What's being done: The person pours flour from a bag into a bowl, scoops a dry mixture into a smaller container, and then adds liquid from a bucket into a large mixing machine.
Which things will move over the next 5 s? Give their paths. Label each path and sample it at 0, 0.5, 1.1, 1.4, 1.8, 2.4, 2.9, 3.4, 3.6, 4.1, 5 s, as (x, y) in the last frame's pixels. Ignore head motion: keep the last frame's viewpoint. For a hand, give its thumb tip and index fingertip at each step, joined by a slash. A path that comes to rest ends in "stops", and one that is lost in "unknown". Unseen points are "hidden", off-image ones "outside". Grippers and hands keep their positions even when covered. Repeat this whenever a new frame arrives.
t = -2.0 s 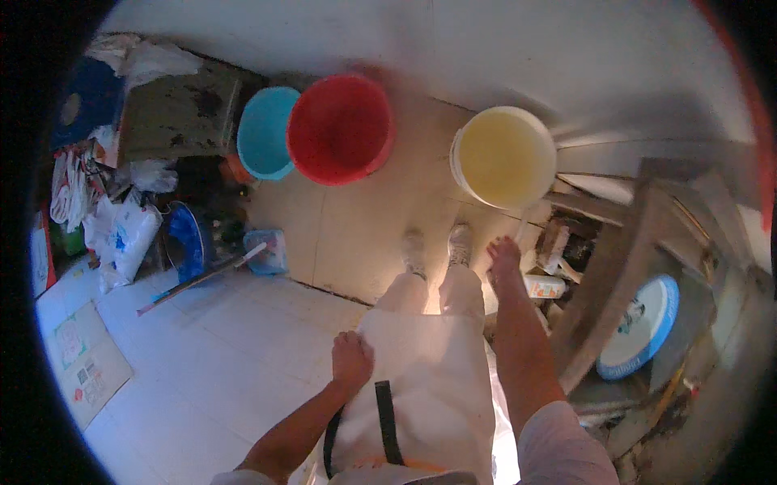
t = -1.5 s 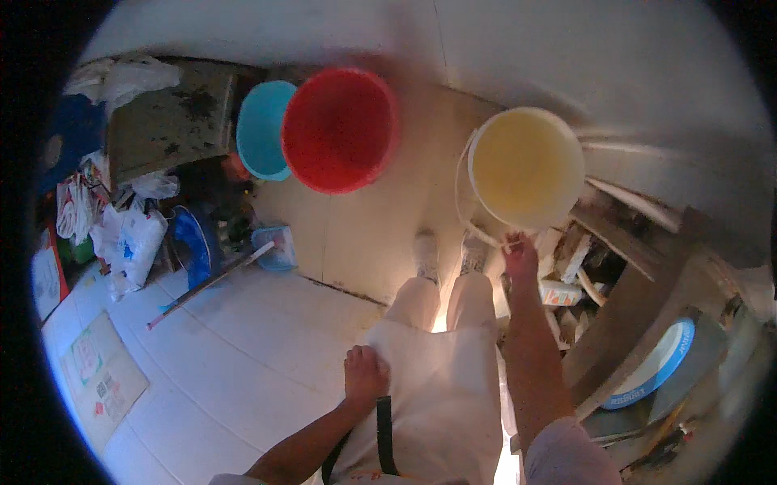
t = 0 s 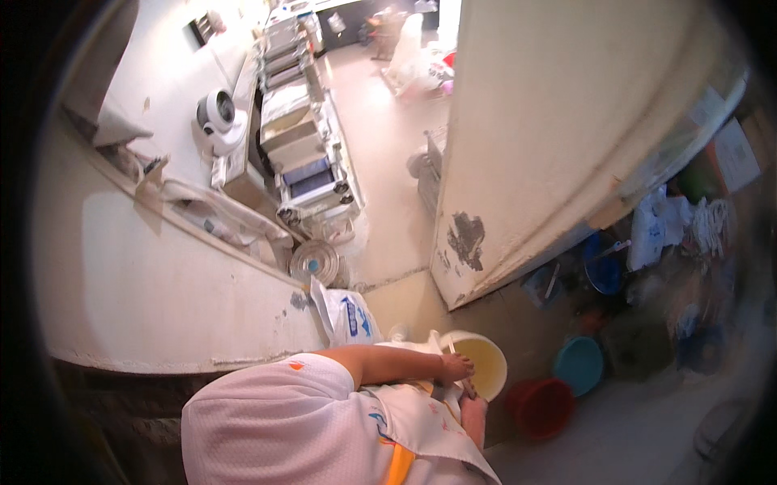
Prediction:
white plastic bucket with handle: (476, 366) (415, 310) (360, 210) (362, 139) (374, 82) (395, 54) (442, 31) (481, 29) (488, 26) (484, 26) (479, 51)
left hand: (449, 384)/(468, 376) (409, 307)/(412, 304) (375, 203)/(378, 206) (370, 126)/(371, 133) (379, 74)/(378, 82) (404, 15)/(402, 20) outside/(445, 0) outside outside outside/(492, 2) (485, 21)/(484, 22)
right hand: (464, 387)/(464, 388) (431, 307)/(420, 303) (383, 196)/(377, 200) (381, 111)/(376, 122) (424, 88)/(422, 93) (419, 91)/(414, 93) (456, 62)/(452, 62) (497, 46)/(494, 46) (495, 47)/(493, 48) (500, 49)/(497, 50) (498, 63)/(495, 65)

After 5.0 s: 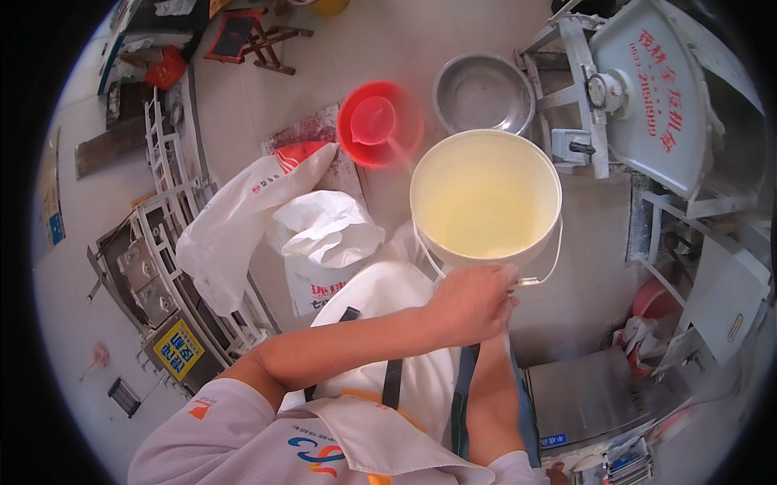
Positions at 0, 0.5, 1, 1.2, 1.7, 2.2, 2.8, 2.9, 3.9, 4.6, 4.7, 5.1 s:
white plastic bucket with handle: (486, 206) (496, 182) (498, 181) (495, 184) (495, 188) (495, 188) (498, 191) (497, 193) stops
left hand: (508, 303)/(505, 289) (521, 239)/(516, 225) (521, 213)/(516, 202) (519, 211)/(516, 200) (515, 207)/(512, 197) (516, 204)/(512, 199) (517, 205)/(513, 201) (516, 205)/(513, 202) (517, 210)/(514, 203) (518, 208)/(517, 203) (519, 207)/(517, 203) (521, 201)/(519, 197)
right hand: (507, 285)/(499, 281) (514, 273)/(505, 269) (512, 268)/(503, 269) (509, 271)/(501, 272) (505, 277)/(496, 275) (507, 279)/(498, 275) (507, 284)/(498, 279) (507, 284)/(498, 280) (505, 292)/(497, 291) (508, 298)/(498, 297) stops

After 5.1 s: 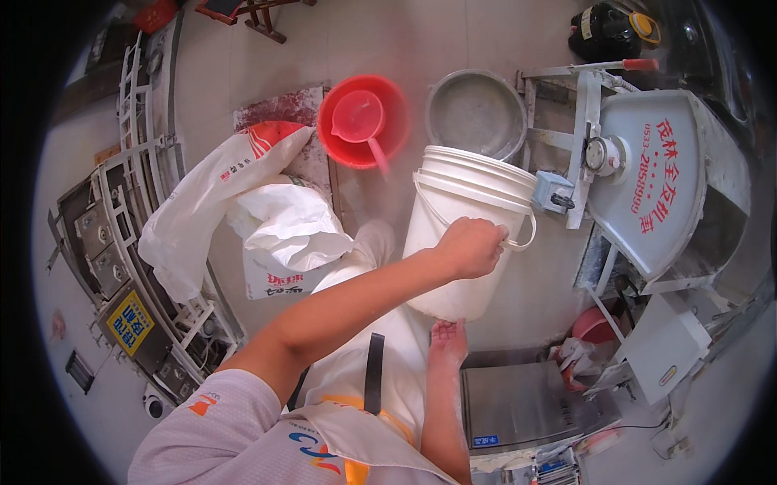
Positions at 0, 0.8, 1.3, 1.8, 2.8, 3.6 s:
white plastic bucket with handle: (467, 230) (460, 219) (454, 210) (460, 208) (385, 357) (240, 463)
left hand: (496, 250)/(495, 244) (487, 235)/(487, 230) (477, 235)/(478, 231) (486, 274)/(493, 264) outside (230, 467)/(230, 460)
right hand: (465, 320)/(452, 319) (462, 313)/(453, 312) (451, 300)/(443, 297) (446, 301)/(438, 296) (492, 284)/(483, 291) (427, 351)/(440, 351)

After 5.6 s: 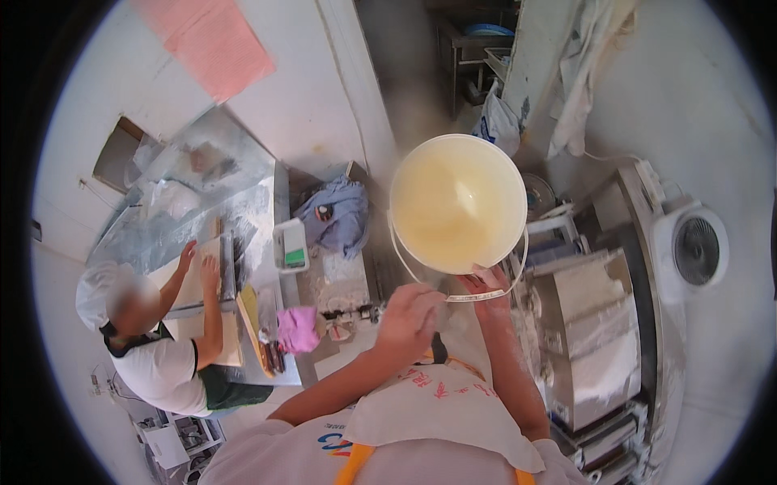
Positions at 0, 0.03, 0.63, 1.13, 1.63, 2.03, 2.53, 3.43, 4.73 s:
white plastic bucket with handle: (458, 205) (459, 197) (441, 98) (413, 72) (407, 67) (406, 70) (412, 70) hidden hidden
left hand: (432, 315)/(441, 298) (427, 301)/(434, 285) (396, 170)/(397, 172) (416, 76)/(416, 80) (386, 43)/(389, 48) (390, 52)/(392, 57) (392, 49)/(394, 55) (386, 31)/(389, 41) (489, 147)/(489, 148)
right hand: (478, 269)/(481, 252) (478, 259)/(482, 243) (461, 115)/(465, 113) (436, 72)/(435, 74) (421, 68)/(421, 70) (417, 71)/(416, 73) (426, 81)/(425, 82) (374, 82)/(379, 83) (429, 193)/(431, 179)

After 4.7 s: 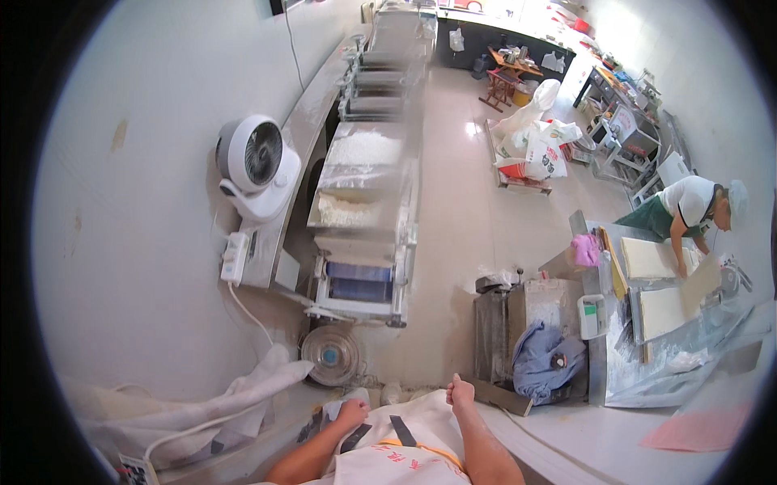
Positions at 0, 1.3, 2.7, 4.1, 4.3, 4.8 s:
left hand: (369, 408)/(368, 409) (460, 183)/(461, 183) (537, 150)/(533, 151) (584, 142)/(582, 144) (589, 144)/(585, 146) (591, 154)/(584, 157)
right hand: (456, 372)/(451, 386) (511, 218)/(509, 221) (587, 199)/(580, 203) (612, 147)/(611, 150) (599, 144)/(599, 147) (571, 141)/(573, 147)

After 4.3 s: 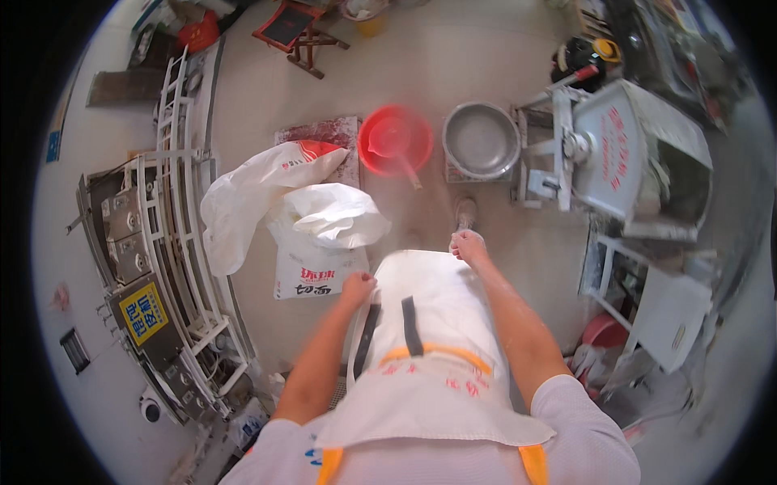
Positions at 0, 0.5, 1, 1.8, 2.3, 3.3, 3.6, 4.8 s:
pink plastic ladle: (390, 138) (393, 135) (389, 142) (384, 143) (387, 144) (386, 147) (390, 146) (492, 145)
left hand: (378, 283)/(370, 283) (406, 274)/(385, 283) (399, 274)/(385, 283) (399, 277)/(385, 285) (399, 279)/(387, 286) (399, 280)/(385, 286) stops
right hand: (454, 234)/(455, 240) (413, 177)/(421, 185) (411, 158)/(420, 156) (404, 157)/(412, 157) (409, 159)/(419, 159) (421, 169)/(428, 173) (429, 175)/(432, 179) (501, 192)/(500, 201)

